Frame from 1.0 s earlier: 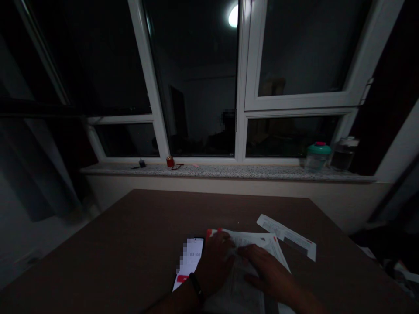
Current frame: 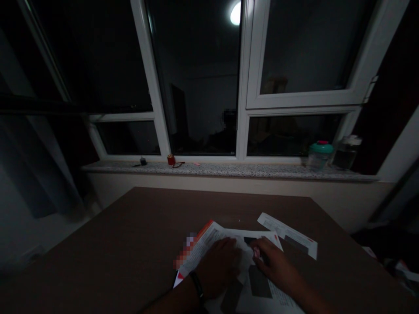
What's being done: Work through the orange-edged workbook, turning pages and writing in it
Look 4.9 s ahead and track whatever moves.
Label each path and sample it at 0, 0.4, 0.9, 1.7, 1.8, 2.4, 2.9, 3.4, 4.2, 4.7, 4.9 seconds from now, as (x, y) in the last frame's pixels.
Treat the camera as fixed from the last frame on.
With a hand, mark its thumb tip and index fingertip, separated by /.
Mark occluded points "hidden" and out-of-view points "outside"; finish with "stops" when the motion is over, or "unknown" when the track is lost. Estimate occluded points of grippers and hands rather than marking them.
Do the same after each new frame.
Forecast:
orange-edged workbook page: (216, 266) (216, 267) (217, 267) (216, 267) (216, 267) (220, 267) (223, 268) stops
small pink craft knife: (257, 252) (266, 247) (264, 249) (266, 248) (266, 249) (266, 247) (266, 246) (268, 245) hidden hidden hidden
left hand: (236, 272)/(241, 253) (244, 287)/(249, 260) (244, 287)/(249, 261) (244, 289)/(249, 260) (246, 291)/(250, 260) (254, 294)/(252, 258) (251, 287)/(250, 255) (252, 291)/(251, 257) (250, 294)/(251, 259) stops
right hand: (258, 255)/(251, 248) (263, 248)/(260, 246) (261, 251)/(260, 247) (264, 248)/(261, 252) (264, 249)/(261, 252) (261, 246)/(260, 250) (260, 244)/(261, 250) (262, 246)/(262, 253) (265, 244)/(267, 250) (268, 238)/(266, 243) (267, 236)/(272, 247)

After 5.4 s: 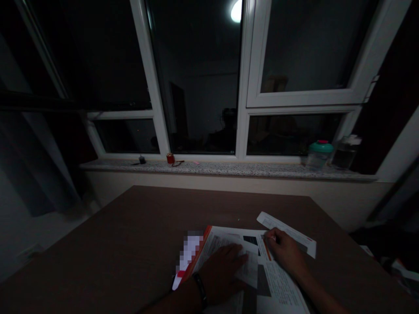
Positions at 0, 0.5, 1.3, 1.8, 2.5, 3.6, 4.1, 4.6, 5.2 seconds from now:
orange-edged workbook page: (224, 269) (224, 267) (227, 269) (230, 268) (242, 272) (253, 276) (260, 278) (260, 276) (261, 275)
small pink craft knife: (273, 238) (266, 225) (264, 235) (264, 236) (266, 234) (261, 243) (258, 249) (260, 254) hidden
left hand: (248, 292)/(250, 258) (247, 292)/(249, 259) (247, 288)/(250, 262) (247, 287)/(251, 259) (250, 295)/(254, 266) (244, 284)/(252, 260) (249, 292)/(258, 265) (243, 289)/(254, 273) (243, 289)/(252, 274)
right hand: (269, 237)/(269, 242) (268, 238)/(264, 222) (265, 240)/(258, 228) (263, 241)/(259, 232) (262, 238)/(261, 229) (259, 245)/(254, 242) (258, 250)/(251, 250) (259, 254)/(252, 255) (259, 259)/(250, 259)

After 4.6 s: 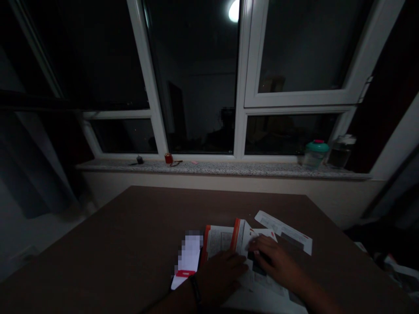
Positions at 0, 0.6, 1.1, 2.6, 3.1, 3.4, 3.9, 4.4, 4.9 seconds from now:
left hand: (240, 287)/(251, 271) (241, 287)/(249, 272) (240, 281)/(249, 276) (241, 277)/(245, 264) (234, 271)/(243, 265) (234, 271)/(242, 265) (239, 277)/(245, 262) stops
right hand: (256, 252)/(249, 253) (256, 257)/(247, 257) (256, 262)/(244, 255) (252, 265)/(238, 255) (252, 270)/(238, 257) stops

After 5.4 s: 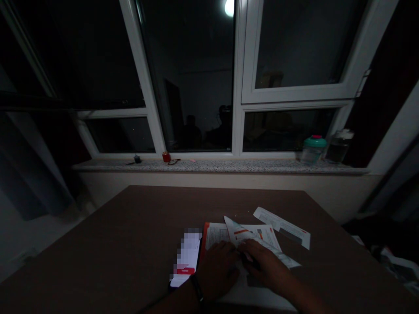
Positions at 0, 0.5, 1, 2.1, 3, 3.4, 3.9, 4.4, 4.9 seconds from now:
orange-edged workbook page: (257, 266) (256, 265) (254, 264) (253, 264) (253, 264) (253, 264) (252, 264) (252, 263) (240, 260)
left hand: (235, 271)/(243, 259) (237, 273)/(242, 261) (237, 273)/(241, 263) (236, 274)/(241, 263) (237, 273)/(242, 263) (237, 273)/(241, 263) (237, 272)/(242, 264) (238, 268)/(241, 265) (231, 252)/(233, 250)
right hand: (250, 265)/(236, 253) (249, 262)/(239, 252) (256, 250)/(248, 241) (260, 245)/(253, 236) (259, 246)/(249, 234) (259, 248)/(247, 234) (260, 246)/(252, 237) (259, 244)/(253, 240) (254, 246)/(250, 248)

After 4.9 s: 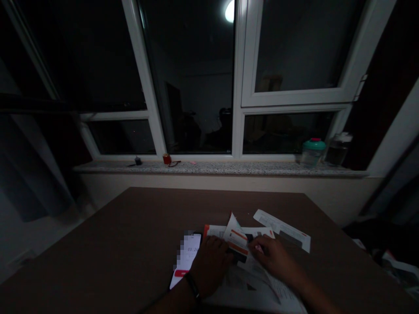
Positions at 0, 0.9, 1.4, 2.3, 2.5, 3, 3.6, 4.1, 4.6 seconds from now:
small pink craft knife: (258, 248) (254, 241) (254, 243) (256, 252) (257, 249) (256, 249) (256, 242) (256, 246) (253, 238)
left hand: (231, 255)/(233, 253) (235, 269)/(237, 253) (236, 270)/(239, 251) (236, 271)/(238, 253) (235, 270)/(239, 252) (234, 272)/(237, 250) (235, 272)/(238, 247) (235, 276)/(238, 248) (234, 276)/(236, 245)
right hand: (254, 248)/(250, 251) (250, 244)/(249, 243) (250, 248)/(248, 242) (255, 264)/(249, 250) (252, 255)/(249, 246) (253, 260)/(248, 246) (251, 247)/(248, 241) (252, 253)/(248, 243) (253, 242)/(246, 234)

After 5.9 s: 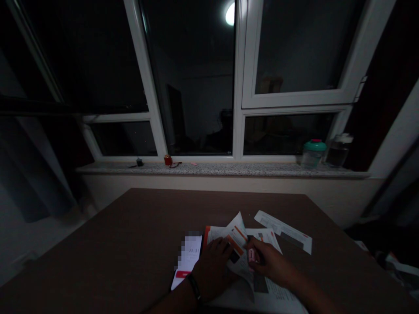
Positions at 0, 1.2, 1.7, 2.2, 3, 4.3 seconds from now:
orange-edged workbook page: (234, 261) (229, 258) (229, 258) (230, 258) (223, 254) (223, 255)
small pink craft knife: (251, 255) (251, 249) (251, 256) (252, 263) (248, 252) (249, 255)
right hand: (253, 264)/(249, 255) (251, 257)/(250, 249) (253, 265)/(251, 256) (257, 276)/(249, 261) (249, 262)/(245, 251) (251, 265)/(247, 256)

